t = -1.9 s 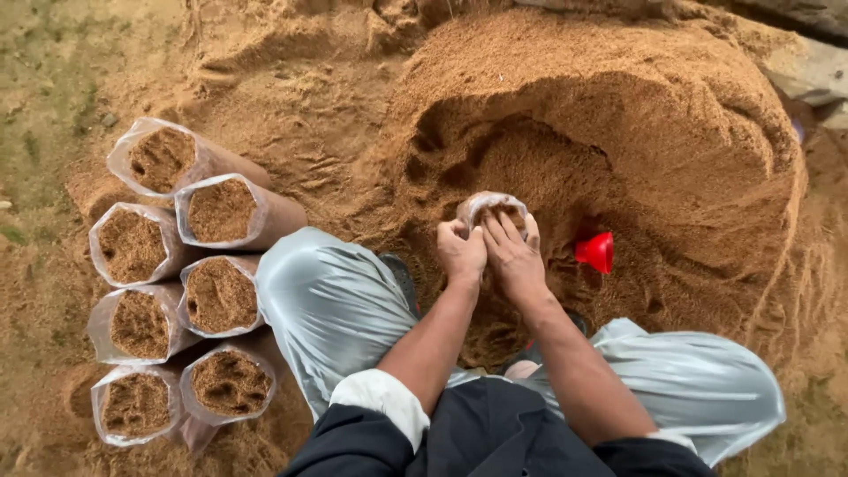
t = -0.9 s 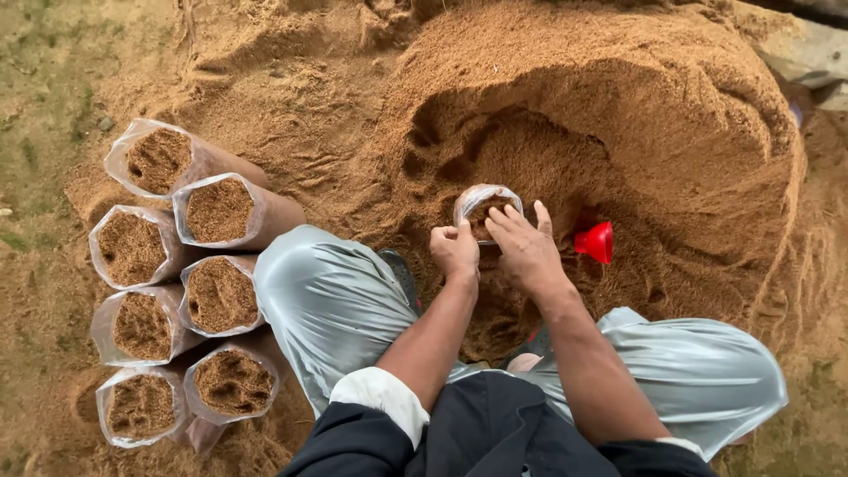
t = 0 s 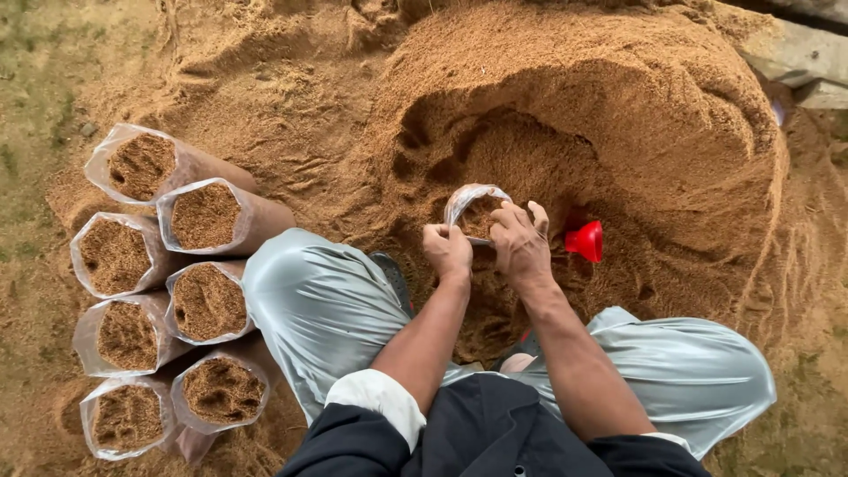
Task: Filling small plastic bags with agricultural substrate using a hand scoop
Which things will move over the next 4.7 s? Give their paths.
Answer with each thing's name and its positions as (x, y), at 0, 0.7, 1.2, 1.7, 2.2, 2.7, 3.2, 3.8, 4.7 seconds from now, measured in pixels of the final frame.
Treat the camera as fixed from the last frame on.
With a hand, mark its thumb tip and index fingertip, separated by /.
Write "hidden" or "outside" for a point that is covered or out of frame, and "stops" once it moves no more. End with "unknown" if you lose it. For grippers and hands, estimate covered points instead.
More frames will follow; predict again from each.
clear plastic bag of substrate: (477, 213) (485, 214) (483, 211) (484, 221) (487, 218) (488, 217) (486, 213) (495, 213) (486, 217)
red plastic scoop: (586, 240) (586, 240) (586, 240) (586, 237) (586, 245) (556, 255) (544, 216) (560, 203) (557, 200)
left hand: (454, 229)/(450, 232) (473, 225)/(453, 227) (459, 222)/(457, 224) (456, 219)/(452, 220) (459, 215)/(456, 217) (460, 213)/(457, 216) (469, 218)/(454, 219) (471, 213)/(468, 212) (464, 218)/(461, 220)
right hand: (496, 230)/(496, 236) (497, 260)/(487, 219) (486, 255)/(475, 218) (619, 230)/(625, 237) (598, 254)/(604, 265) (563, 260)/(573, 267) (550, 208)/(561, 222) (571, 214)/(579, 207) (554, 212)/(582, 206)

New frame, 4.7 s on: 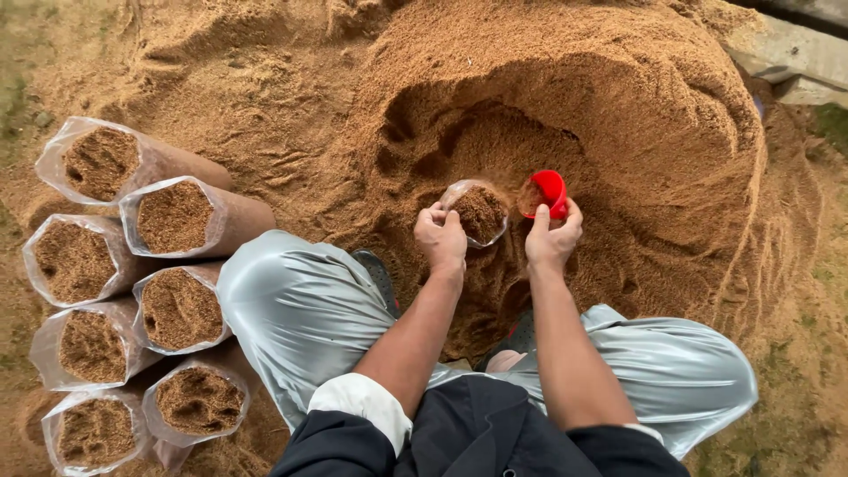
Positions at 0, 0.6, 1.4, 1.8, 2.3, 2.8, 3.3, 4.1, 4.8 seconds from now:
clear plastic bag of substrate: (474, 213) (473, 207) (465, 205) (462, 200) (466, 203) (455, 204) (469, 201) stops
red plastic scoop: (545, 195) (537, 245) stops
left hand: (452, 214)/(449, 216) (451, 215)/(447, 191) (446, 218)/(440, 210) (440, 212)/(439, 205) (443, 224)/(439, 219) (453, 225)/(437, 231) (448, 213)/(443, 217) (458, 218)/(447, 221) (453, 210)/(443, 214)
right hand: (542, 207)/(569, 201) (485, 247)/(464, 211) (475, 256)/(466, 229) (467, 241)/(452, 220) (469, 260)/(461, 217) (478, 243)/(478, 230) (468, 237)/(458, 220) (480, 223)/(486, 232) (477, 258)/(470, 200)

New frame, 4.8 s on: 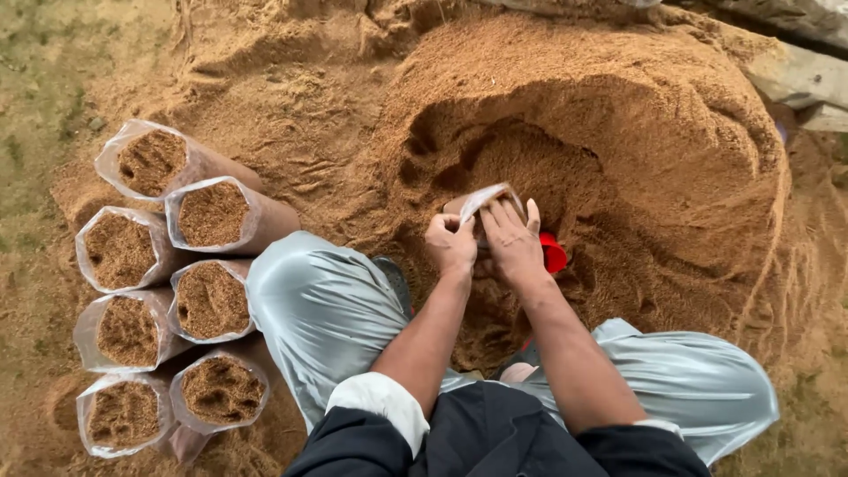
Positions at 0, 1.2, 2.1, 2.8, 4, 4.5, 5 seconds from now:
red plastic scoop: (553, 253) (553, 253) (553, 253) (553, 253) (536, 237) (564, 255) (557, 214)
right hand: (491, 266)/(486, 208) (484, 255)/(477, 217) (483, 236)/(469, 215) (486, 237)/(475, 225) (546, 247)/(552, 243) (569, 247)/(578, 269) (564, 205)/(573, 226)

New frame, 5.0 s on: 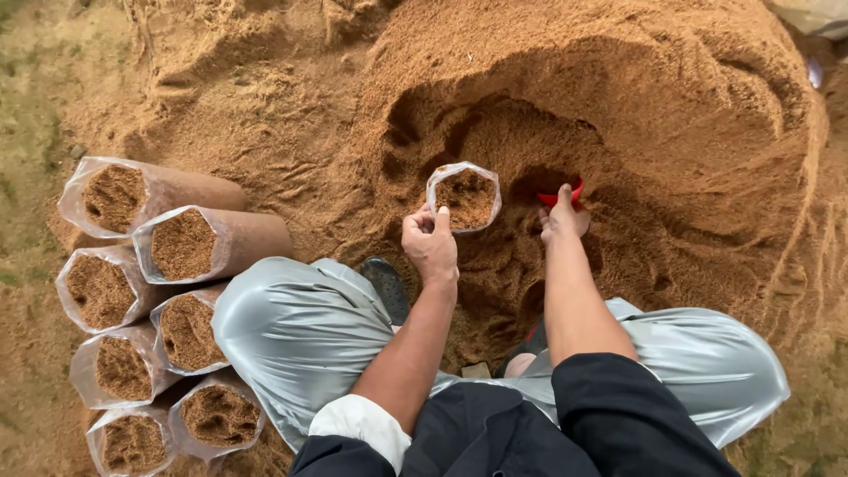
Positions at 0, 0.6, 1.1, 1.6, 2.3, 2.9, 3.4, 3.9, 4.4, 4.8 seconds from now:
red plastic scoop: (560, 196) (557, 187) (509, 194) (555, 180) (560, 247) stops
left hand: (443, 212)/(435, 217) (444, 208)/(439, 207) (453, 207)/(447, 205) (444, 211)/(438, 213) (436, 209)/(433, 196) (450, 222)/(439, 229) (443, 215)/(437, 226) (449, 217)/(440, 221) (441, 213)/(434, 219) (441, 213)/(435, 214)
right hand: (568, 184)/(581, 205) (576, 191)/(572, 191) (497, 204)/(528, 176) (555, 188)/(584, 181) (460, 239)/(446, 207) (475, 234)/(476, 237) (473, 236)/(457, 209) (475, 234)/(476, 236) (476, 222)/(455, 203) (467, 231)/(461, 224)

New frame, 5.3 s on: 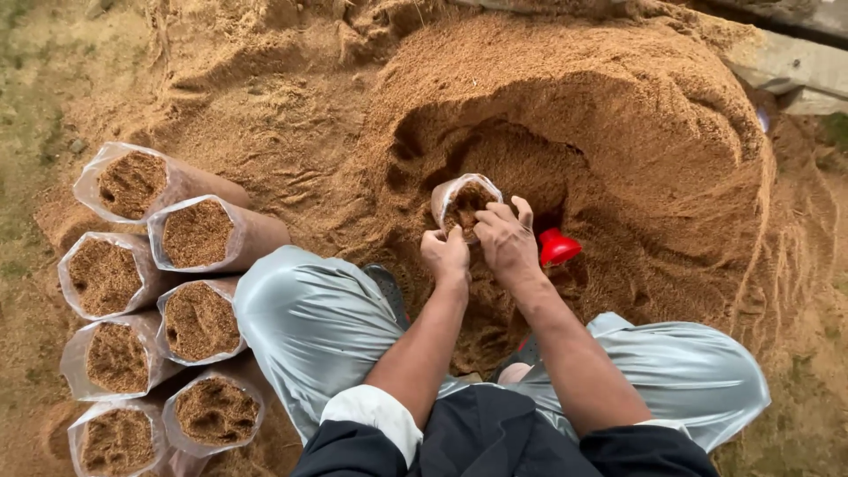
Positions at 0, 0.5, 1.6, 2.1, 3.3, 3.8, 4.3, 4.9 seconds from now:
clear plastic bag of substrate: (466, 205) (465, 196) (463, 184) (464, 183) (469, 183) (465, 189) (472, 190) (462, 179)
red plastic scoop: (556, 246) (556, 246) (556, 246) (553, 250) (504, 252) (515, 216) (528, 183) (475, 180)
left hand: (459, 229)/(448, 235) (444, 219)/(440, 221) (442, 208)/(429, 193) (444, 207)/(433, 192) (450, 204)/(438, 191) (445, 201)/(446, 209) (448, 193)/(459, 202) (450, 192)/(456, 200)
right hand: (481, 228)/(479, 228) (474, 217)/(475, 219) (472, 229)/(462, 186) (565, 263)/(563, 245) (521, 240)/(513, 260) (531, 211)/(526, 224) (552, 199)/(552, 196) (471, 212)/(485, 183)

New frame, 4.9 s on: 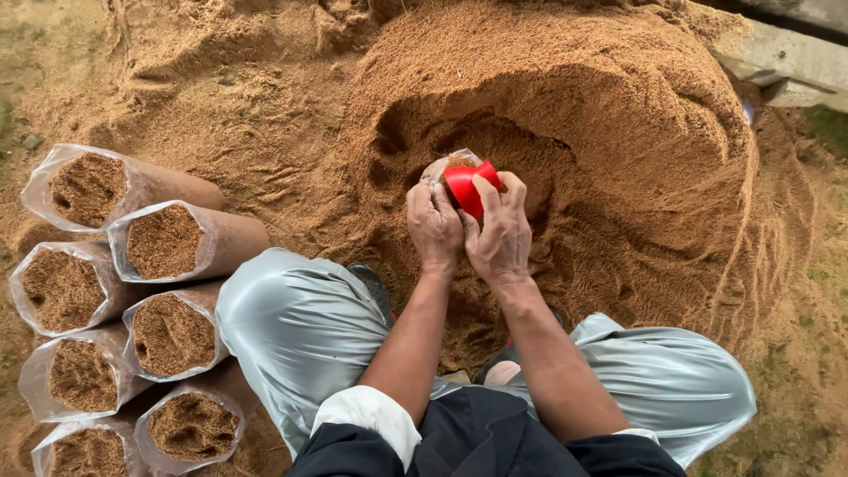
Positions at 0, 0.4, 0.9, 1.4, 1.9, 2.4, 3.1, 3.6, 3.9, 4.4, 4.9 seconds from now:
clear plastic bag of substrate: (450, 172) (458, 181) (464, 189) (459, 180) (451, 178) (465, 198) (465, 196) (470, 200) (471, 200) (476, 204) (459, 214)
red plastic scoop: (472, 186) (525, 182) (508, 240) stops
left hand: (437, 186)/(444, 194) (441, 198)/(433, 188) (436, 189)/(431, 176) (436, 185)/(430, 162) (436, 188)/(418, 164) (431, 181)/(434, 155) (439, 185)/(447, 164) (438, 181)/(445, 159) (450, 187)/(461, 169) (449, 188)/(459, 170) (437, 223)/(432, 223)
right hand: (460, 208)/(475, 178) (533, 188)/(546, 183) (507, 180)/(500, 192) (462, 230)/(459, 184) (479, 197)/(472, 194) (470, 227)/(470, 232) (467, 255)/(455, 221) (481, 245)/(485, 244) (469, 244)/(457, 210) (463, 242)/(453, 230) (478, 234)/(478, 231)

